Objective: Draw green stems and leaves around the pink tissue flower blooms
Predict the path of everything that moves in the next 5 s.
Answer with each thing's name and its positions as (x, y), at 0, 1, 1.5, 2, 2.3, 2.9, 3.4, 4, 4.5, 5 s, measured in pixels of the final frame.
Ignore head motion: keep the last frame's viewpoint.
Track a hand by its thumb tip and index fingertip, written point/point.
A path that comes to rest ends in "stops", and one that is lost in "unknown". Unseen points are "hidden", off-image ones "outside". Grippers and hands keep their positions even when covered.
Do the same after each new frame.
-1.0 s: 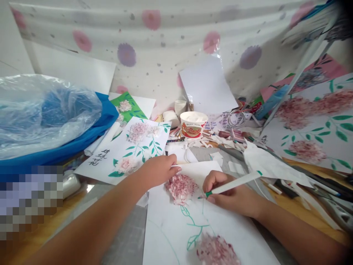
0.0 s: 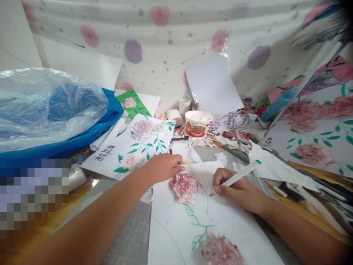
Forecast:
white marker with green tip: (234, 178) (234, 183) (230, 182) (235, 179) (234, 186) (235, 185) (232, 180) stops
left hand: (184, 168)/(178, 168) (184, 170)/(171, 172) stops
right hand: (213, 187)/(218, 189) (211, 197)/(219, 199) (209, 195)/(216, 197) (212, 191)/(220, 194) (212, 202)/(220, 203) (215, 199)/(225, 201) (209, 193)/(215, 194) (208, 191)/(211, 191) (209, 187)/(211, 189) (209, 185)/(211, 189)

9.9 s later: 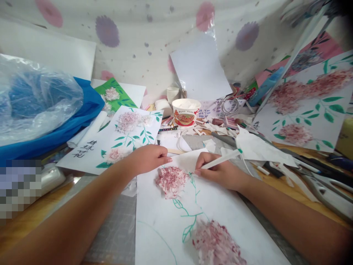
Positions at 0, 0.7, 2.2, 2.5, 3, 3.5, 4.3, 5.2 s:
right hand: (196, 173)/(199, 175) (197, 175)/(201, 177) (198, 183)/(208, 183) (199, 181)/(209, 182) (200, 178)/(210, 179) (203, 175)/(212, 177) (199, 184)/(208, 184) (204, 176)/(212, 176)

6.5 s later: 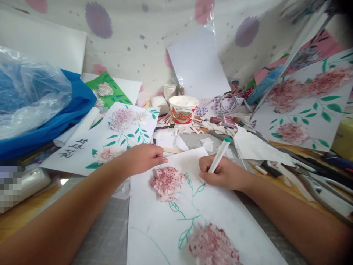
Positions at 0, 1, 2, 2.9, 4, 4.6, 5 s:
white marker with green tip: (218, 158) (218, 162) (216, 161) (219, 160) (218, 164) (236, 146) (243, 160)
white sheet with pink tissue blooms and outlined leaves: (199, 227) (199, 227) (199, 227) (199, 227) (199, 227) (194, 224) (176, 204)
left hand: (167, 160)/(153, 163) (167, 160)/(154, 163) (166, 160)/(154, 163) (166, 160)/(153, 163) (166, 159)/(153, 163) (166, 156)/(154, 161) (159, 134)/(147, 134)
right hand: (202, 176)/(210, 178) (196, 183)/(205, 183) (201, 180)/(208, 180) (198, 179)/(208, 180) (197, 182)/(207, 183) (211, 148)/(209, 151) (211, 148)/(206, 141)

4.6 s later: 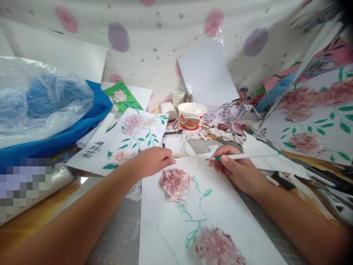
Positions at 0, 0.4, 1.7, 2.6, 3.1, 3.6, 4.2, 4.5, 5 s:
white marker with green tip: (245, 155) (253, 170) (214, 160) (240, 169) (233, 171) (242, 164) (204, 158) (202, 160) (202, 161)
white sheet with pink tissue blooms and outlined leaves: (203, 230) (186, 209) (180, 199) (182, 208) (187, 217) (200, 235) (198, 224) (199, 229) (199, 229)
left hand: (175, 161)/(163, 165) (170, 140)/(158, 140) (162, 164)/(161, 142) (154, 148)/(161, 142) (159, 145)/(163, 144) (158, 178)/(161, 168) (166, 183)/(165, 173) (166, 183)/(165, 174) (168, 180)/(166, 172)
right hand: (220, 156)/(217, 158) (220, 155)/(215, 149) (190, 165)/(184, 168) (209, 155)/(201, 149) (206, 162)/(198, 159) (212, 171)/(206, 168) (184, 171)/(186, 168) (181, 172)/(187, 173) (182, 173)/(187, 174)

